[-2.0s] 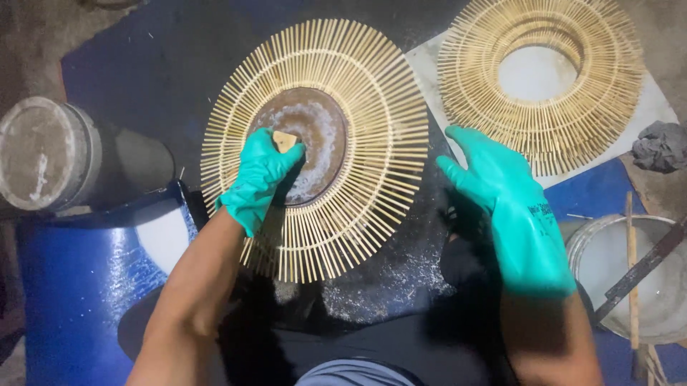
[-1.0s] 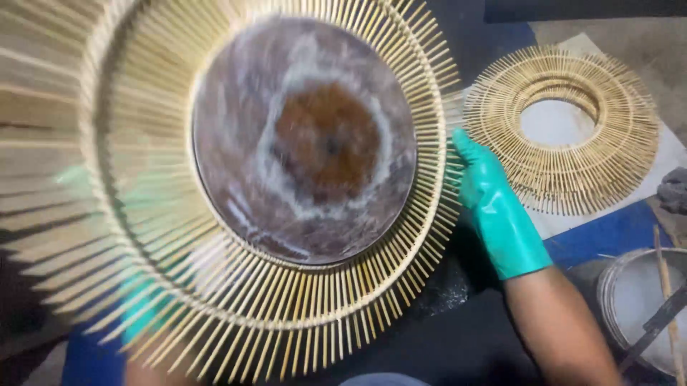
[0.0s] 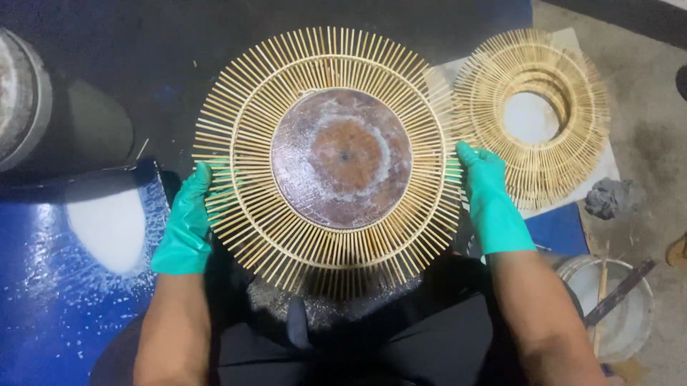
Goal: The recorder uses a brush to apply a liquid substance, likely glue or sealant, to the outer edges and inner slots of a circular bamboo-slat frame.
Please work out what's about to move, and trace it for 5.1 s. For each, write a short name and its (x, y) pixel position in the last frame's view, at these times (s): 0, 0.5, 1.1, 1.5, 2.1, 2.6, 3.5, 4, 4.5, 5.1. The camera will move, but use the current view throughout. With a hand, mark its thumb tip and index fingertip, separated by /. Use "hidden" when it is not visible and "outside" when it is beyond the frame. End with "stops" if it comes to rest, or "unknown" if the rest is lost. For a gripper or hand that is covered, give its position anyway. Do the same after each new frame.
long dark flat metal bar: (616, 296) (616, 296) (608, 311) (649, 293) (610, 309) (516, 218) (551, 229) (538, 271) (563, 209) (513, 241)
thin bamboo stick: (601, 295) (601, 295) (601, 295) (621, 274) (517, 271) (462, 231) (504, 214) (436, 238) (489, 216) (477, 216)
left hand: (202, 165)/(225, 164) (248, 169)/(214, 156) (391, 222)/(367, 164) (384, 213)/(375, 168) (437, 249)/(437, 250) (425, 233)/(421, 213) (367, 207)/(334, 148) (369, 209)/(337, 151) (352, 208)/(334, 152) (361, 211)/(339, 149)
right hand: (462, 143)/(461, 150) (492, 152)/(494, 155) (579, 302)/(592, 314) (617, 303)/(613, 303) (569, 292)/(583, 269) (490, 232)/(491, 226) (522, 219)/(519, 218) (464, 243)/(466, 235) (496, 221)/(504, 222) (506, 224)/(487, 235)

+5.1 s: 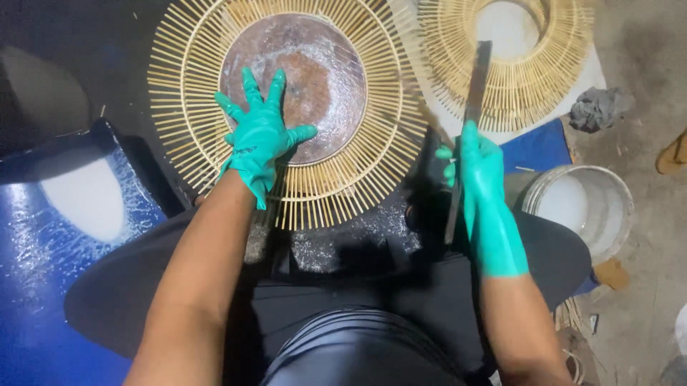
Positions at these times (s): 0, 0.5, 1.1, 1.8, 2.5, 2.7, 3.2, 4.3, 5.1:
long dark flat metal bar: (468, 143) (427, 198) (491, 108) (480, 105) (455, 110) (455, 114) (448, 102) (450, 99) (453, 97)
thin bamboo stick: (435, 127) (406, 193) (462, 117) (460, 117) (439, 125) (438, 128) (434, 124) (437, 120) (440, 118)
left hand: (315, 138)/(281, 73) (317, 137)/(280, 73) (300, 136)/(263, 82) (292, 134)/(261, 78) (297, 141)/(260, 77) (293, 141)/(259, 77) (300, 138)/(263, 77) (290, 137)/(262, 72) (286, 135)/(258, 70)
right hand: (464, 129)/(448, 146) (426, 193)/(407, 214) (465, 116)/(474, 122) (456, 112)/(464, 118) (437, 120)/(439, 124) (437, 122)/(438, 128) (434, 119)/(436, 124) (437, 114)/(440, 117) (440, 112)/(444, 115)

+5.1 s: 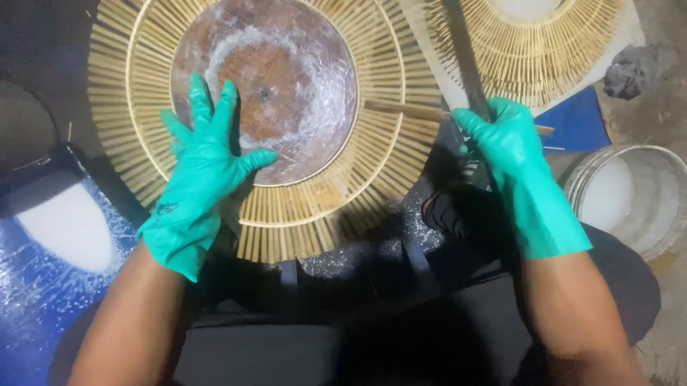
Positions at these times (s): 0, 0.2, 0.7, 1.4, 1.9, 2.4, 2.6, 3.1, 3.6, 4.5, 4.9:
round bamboo-slat frame on a wooden disc: (263, 91) (264, 84) (264, 89) (267, 90) (267, 77) (269, 83) (271, 83) (271, 84) (274, 83) (277, 92) (280, 89)
long dark flat metal bar: (473, 91) (499, 86) (485, 126) (441, 232) (445, 226) (512, 153) (499, 114) (478, 112) (474, 99) (558, 152) (576, 111)
thin bamboo stick: (457, 117) (474, 101) (450, 132) (414, 234) (421, 218) (475, 160) (471, 127) (465, 133) (457, 125) (459, 141) (508, 117)
left hand: (271, 157)/(227, 83) (273, 151)/(232, 86) (286, 159)/(232, 85) (275, 159)/(234, 83) (272, 151)/(243, 85) (261, 146)/(247, 88) (280, 153)/(243, 82) (273, 159)/(244, 84) stops
right hand: (459, 111)/(463, 113) (470, 100)/(477, 103) (480, 129)/(466, 136) (437, 225)/(419, 238) (442, 209)/(425, 222) (483, 159)/(482, 163) (471, 123)/(481, 122) (456, 125)/(466, 128) (455, 121)/(465, 122) (450, 145)/(455, 135) (497, 115)/(508, 110)

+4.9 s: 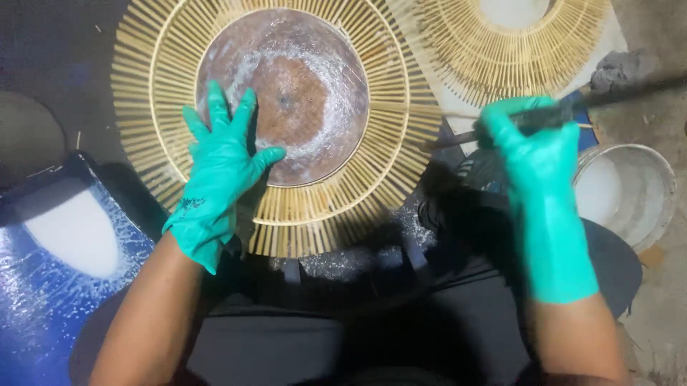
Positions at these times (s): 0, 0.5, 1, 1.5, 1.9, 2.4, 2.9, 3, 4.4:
long dark flat metal bar: (553, 113) (500, 103) (531, 120) (549, 91) (503, 96) (532, 106) (501, 88) (493, 88) (568, 65)
thin bamboo stick: (494, 119) (451, 133) (435, 136) (488, 112) (455, 131) (453, 113) (454, 120) (446, 121) (475, 57)
right hand: (483, 118)/(493, 113) (455, 128)/(460, 121) (456, 123)/(461, 124) (489, 108)/(497, 112) (460, 125)/(466, 127) (465, 105)/(467, 105) (457, 112)/(466, 112) (450, 114)/(457, 107) (519, 53)/(520, 58)

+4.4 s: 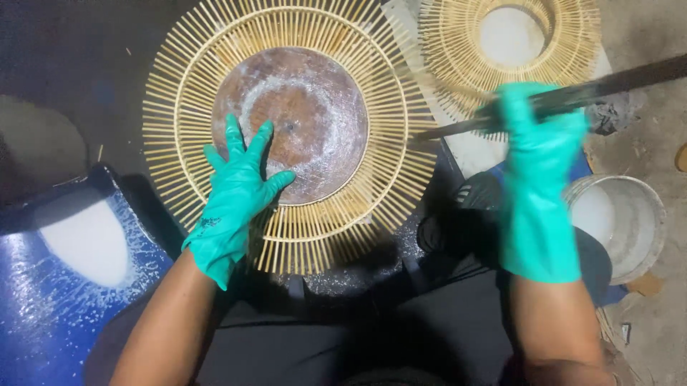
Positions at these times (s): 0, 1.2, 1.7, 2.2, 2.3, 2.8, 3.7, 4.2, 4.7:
round bamboo-slat frame on a wooden disc: (290, 125) (269, 123) (278, 123) (284, 145) (283, 136) (362, 122) (581, 137) (452, 116) (294, 137)
long dark flat metal bar: (553, 102) (644, 255) outside (372, 163) (367, 156) (405, 122) hidden hidden (521, 158)
thin bamboo stick: (472, 94) (604, 230) stops
left hand: (291, 182)/(266, 128) (176, 237)/(190, 233) (202, 230)/(214, 220) (180, 236)/(196, 219) (176, 234)/(187, 219) (321, 253)/(311, 211) outside (498, 142)/(504, 116) (314, 128)/(307, 126)
right hand: (510, 90)/(511, 94) (636, 240)/(632, 246) outside (352, 151)/(357, 162) (348, 145)/(352, 156) (404, 111)/(387, 130) (482, 336)/(489, 312) (526, 219)/(507, 206) (542, 128)/(502, 134)

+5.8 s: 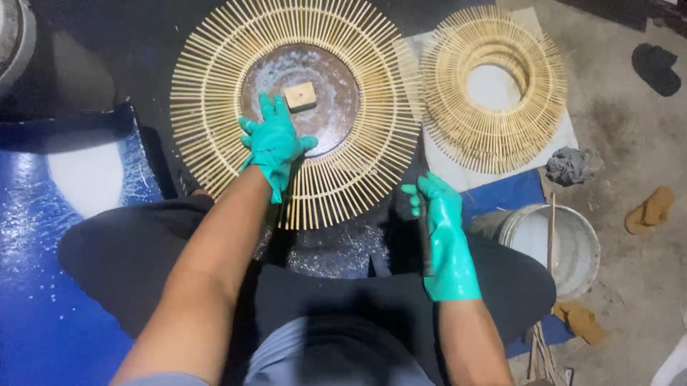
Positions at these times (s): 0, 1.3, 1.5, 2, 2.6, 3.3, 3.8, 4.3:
left hand: (316, 147)/(275, 97) (310, 149)/(272, 101) (307, 151)/(271, 99) (299, 151)/(275, 98) (304, 149)/(278, 92) (307, 143)/(280, 92) stops

